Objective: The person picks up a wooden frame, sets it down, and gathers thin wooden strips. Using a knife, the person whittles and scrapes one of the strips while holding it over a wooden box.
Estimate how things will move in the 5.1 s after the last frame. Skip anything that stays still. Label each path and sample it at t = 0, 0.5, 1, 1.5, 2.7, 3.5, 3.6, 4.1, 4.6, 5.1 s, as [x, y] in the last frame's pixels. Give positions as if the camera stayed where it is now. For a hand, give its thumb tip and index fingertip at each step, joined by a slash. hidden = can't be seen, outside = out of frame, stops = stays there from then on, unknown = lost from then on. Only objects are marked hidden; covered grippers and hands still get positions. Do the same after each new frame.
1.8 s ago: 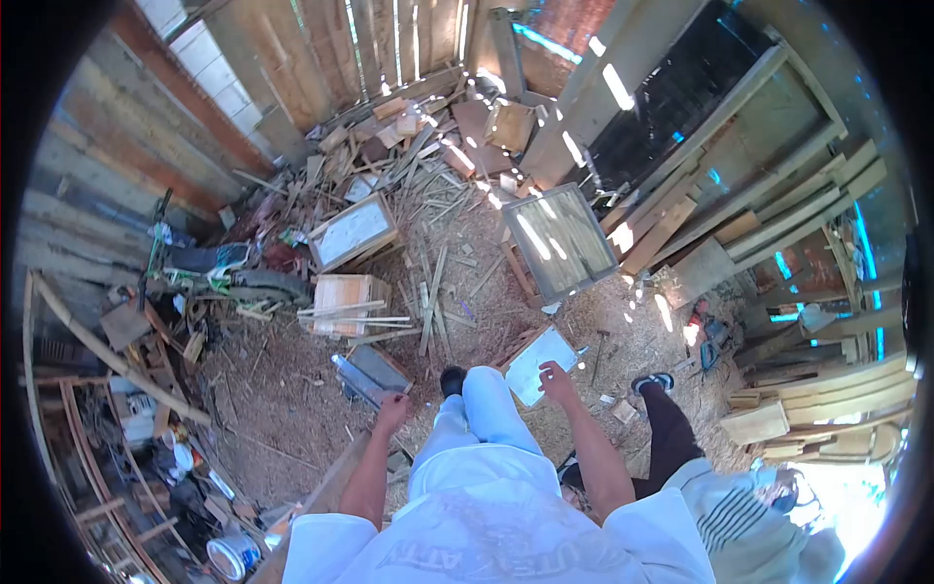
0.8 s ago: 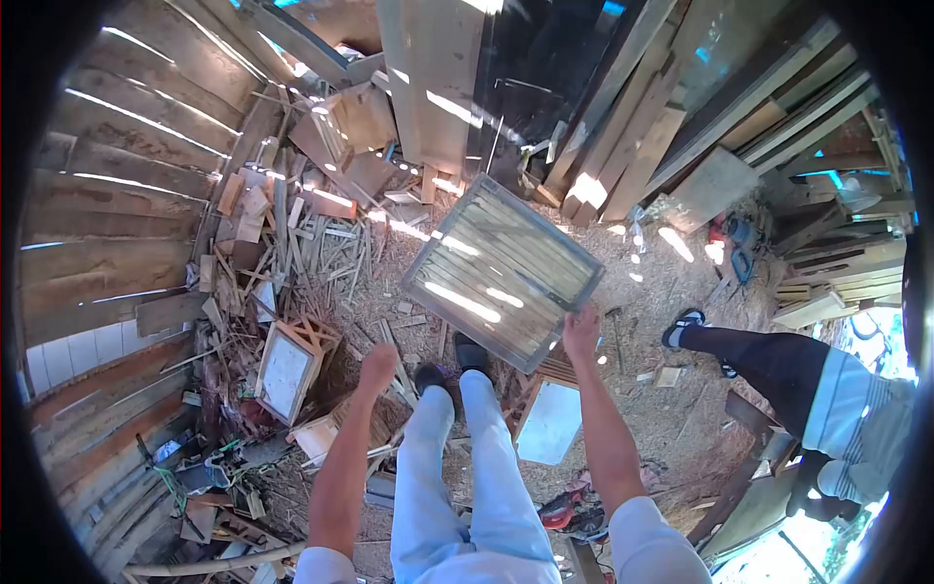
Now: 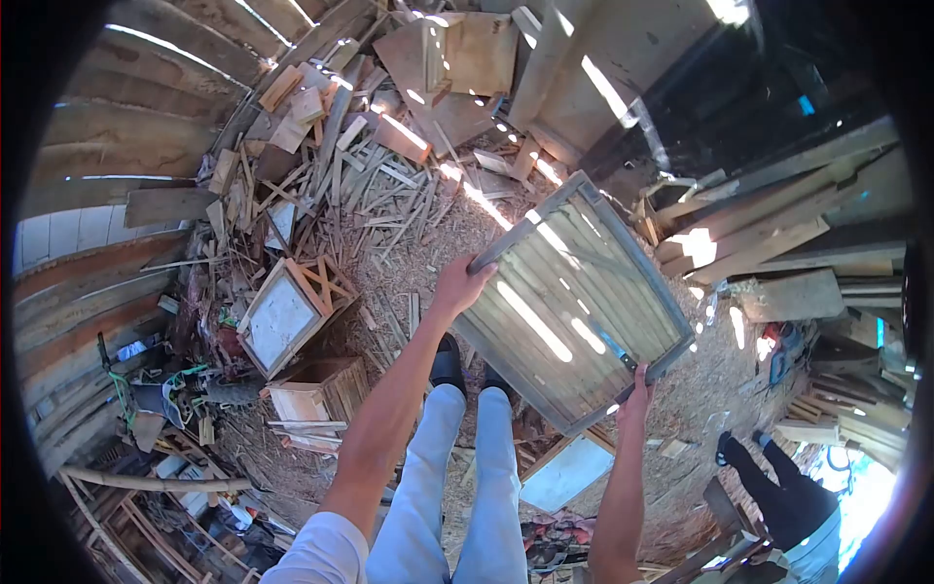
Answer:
slatted wooden stool with gray frame: [572, 304] [493, 246] [486, 249] [473, 244] stops
knife: [614, 346] [541, 253] [526, 249] [513, 239] hidden hidden hidden hidden hidden hidden
bundle of weathered wooden strips: [412, 378] [412, 378] [412, 378] [412, 378] [415, 369] [388, 366] [386, 381] [396, 387] stops
left hand: [496, 264]/[483, 257] [386, 262]/[382, 268] [384, 277]/[375, 273] [368, 311]/[342, 299] [405, 366]/[393, 362] [376, 370]/[371, 369] [362, 363]/[359, 362] [307, 385]/[296, 387] [311, 423]/[311, 431] [320, 422]/[322, 423]
right hand: [643, 361]/[645, 359] [582, 242]/[592, 242] [558, 236]/[582, 230] [509, 253]/[522, 217] [413, 340]/[411, 330] [353, 338]/[352, 335] [332, 331]/[333, 328] [307, 350]/[306, 339] [308, 406]/[301, 395] [324, 437]/[322, 430]

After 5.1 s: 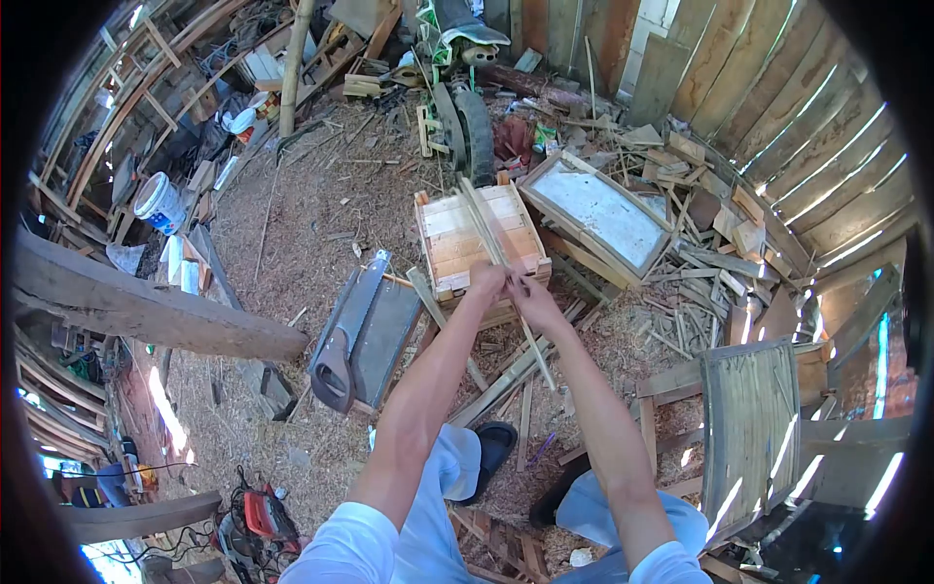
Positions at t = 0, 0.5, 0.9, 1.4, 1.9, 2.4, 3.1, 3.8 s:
knife: hidden hidden [765, 463] [765, 463] [765, 463] [765, 463] [777, 449] [559, 280]
thin wooden strip: [505, 280] [583, 302] [618, 336] [614, 353] [659, 347] [774, 396] [738, 376] [514, 276]
pair of thin pale wooden strips: [492, 242] [577, 246] [617, 319] [573, 370] [563, 422] stops
left hand: [510, 269]/[509, 273] [588, 314]/[588, 303] [632, 365]/[623, 350] [583, 407]/[583, 393] [625, 416]/[617, 414] [829, 430]/[832, 423] [810, 408]/[812, 393] [483, 177]/[489, 181]
right hand: [510, 281]/[511, 276] [589, 356]/[590, 337] [625, 403]/[626, 381] [612, 407]/[608, 397] [633, 394]/[632, 385] [774, 450]/[779, 440] [774, 473]/[782, 467] [553, 307]/[564, 302]

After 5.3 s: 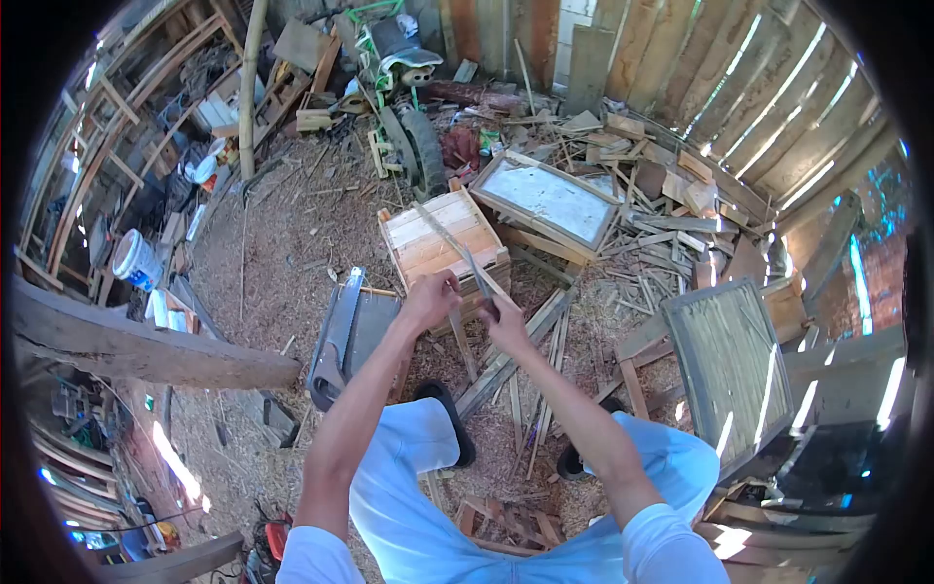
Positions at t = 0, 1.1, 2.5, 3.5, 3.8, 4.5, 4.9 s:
knife: [482, 286] [572, 329] [550, 361] [822, 211] [744, 313] [735, 277] [565, 227]
bundle of weathered wooden strips: [511, 358] [540, 337] [541, 361] [830, 293] [744, 368] [725, 369] [725, 369]
left hand: [459, 299]/[453, 288] [532, 361]/[513, 343] [541, 372]/[527, 355] [843, 255]/[827, 241] [762, 348]/[751, 343] [696, 298]/[677, 273] [469, 239]/[448, 230]
right hand: [480, 309]/[483, 300] [569, 332]/[575, 332] [545, 366]/[550, 360] [842, 232]/[838, 227] [757, 330]/[753, 326] [745, 299]/[746, 286] [567, 241]/[576, 250]

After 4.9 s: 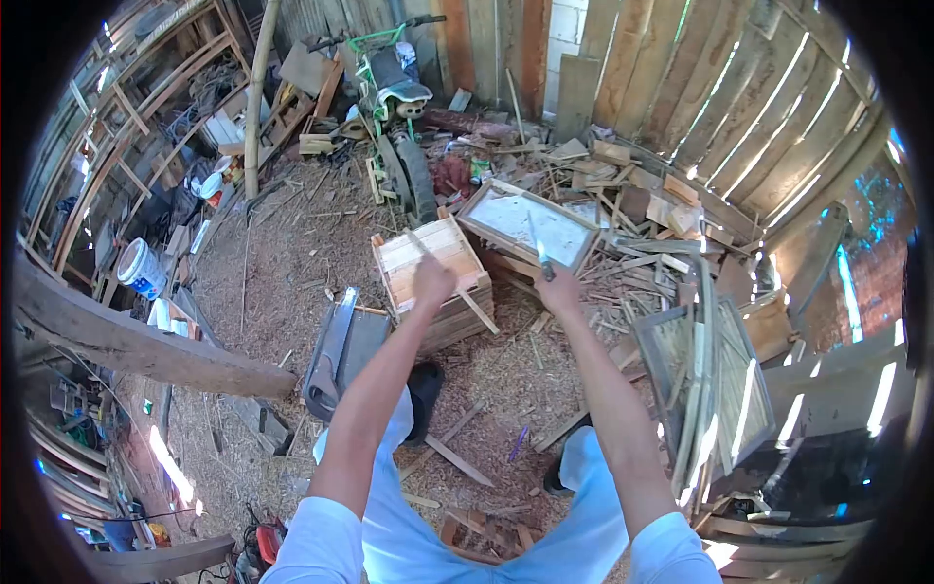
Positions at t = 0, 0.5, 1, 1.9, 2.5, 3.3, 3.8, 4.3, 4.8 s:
knife: [540, 253] [477, 260] [486, 258] [578, 391] [585, 394] [618, 348] [591, 346] [594, 367] [595, 364]
light wooden box: [433, 279] [430, 276] [440, 278] [524, 376] [527, 386] stops
thin wooden strip: [454, 285] [454, 285] [462, 284] [537, 395] [537, 401] [547, 401] [548, 382] [569, 385] [571, 381]
left hand: [449, 264]/[431, 255] [407, 310]/[402, 308] [413, 320]/[407, 313] [472, 412]/[471, 409] [522, 453]/[548, 450] [568, 370]/[573, 346] [569, 355]/[578, 326] [586, 393]/[589, 363] [584, 389]/[580, 370]
right hand: [538, 266]/[548, 274] [476, 271]/[491, 278] [484, 275]/[498, 279] [567, 413]/[573, 424] [587, 408]/[592, 407] [612, 407]/[603, 377] [596, 403]/[594, 361] [608, 425]/[611, 380] [607, 423]/[607, 379]

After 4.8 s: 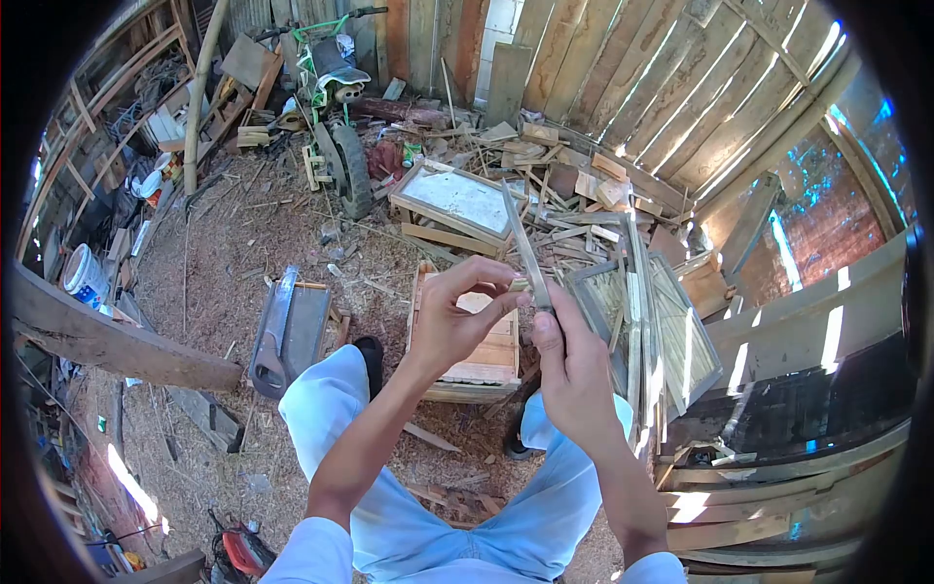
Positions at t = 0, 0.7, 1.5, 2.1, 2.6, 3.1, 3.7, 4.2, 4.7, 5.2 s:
left hand: [523, 296]/[516, 277] [516, 294]/[511, 277] [512, 293]/[512, 272] [513, 292]/[515, 269] [514, 290]/[516, 268] [515, 290]/[518, 267] [513, 288]/[515, 266] [515, 288]/[516, 266] [508, 281]/[513, 262] [645, 135]/[646, 92]
right hand: [548, 311]/[542, 277] [537, 318]/[537, 270] [533, 320]/[536, 269] [536, 318]/[540, 266] [539, 316]/[541, 267] [538, 318]/[542, 265] [535, 316]/[539, 264] [537, 315]/[540, 263] [534, 312]/[545, 283] [532, 312]/[545, 320]

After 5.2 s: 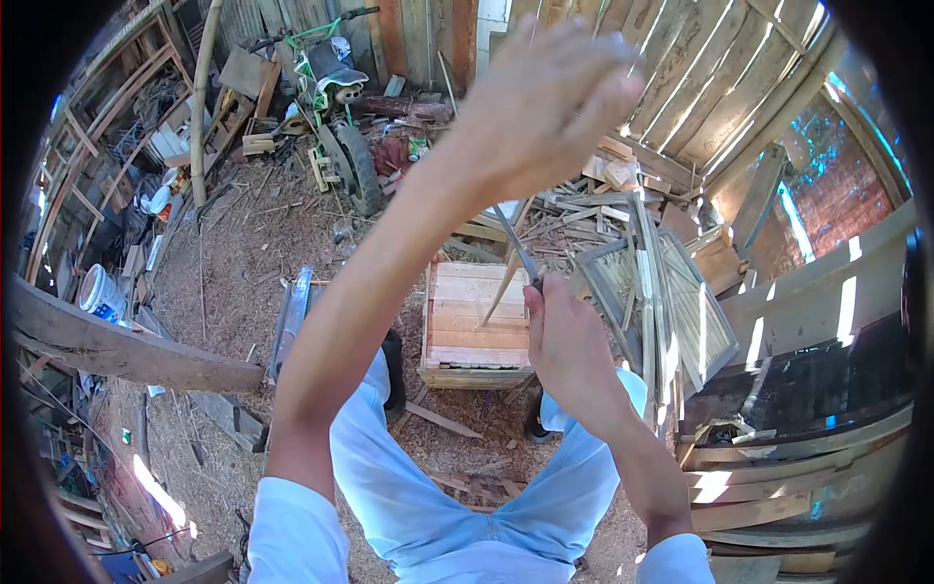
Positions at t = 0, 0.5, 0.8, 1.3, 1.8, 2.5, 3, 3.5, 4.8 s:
knife: [520, 251] [517, 243] [509, 237] [533, 254] [530, 222] [522, 238] [537, 253] [532, 268] [476, 368]
thin wooden strip: [504, 286] [507, 278] [503, 275] [514, 283] [520, 281] [511, 305] [517, 290] [515, 295] [498, 283]
left hand: [621, 106]/[622, 66] [632, 123]/[635, 78] [611, 107]/[618, 67] [642, 139]/[645, 88] [497, 158]/[499, 109] [502, 244]/[496, 221] [662, 133]/[660, 89] [587, 128]/[583, 124] [508, 248]/[502, 233]
right hand: [534, 289]/[548, 297] [527, 274]/[543, 284] [523, 270]/[539, 276] [534, 277]/[547, 284] [548, 272]/[562, 276] [536, 284]/[552, 289] [555, 286]/[568, 286] [542, 294]/[557, 298] [506, 354]/[512, 347]

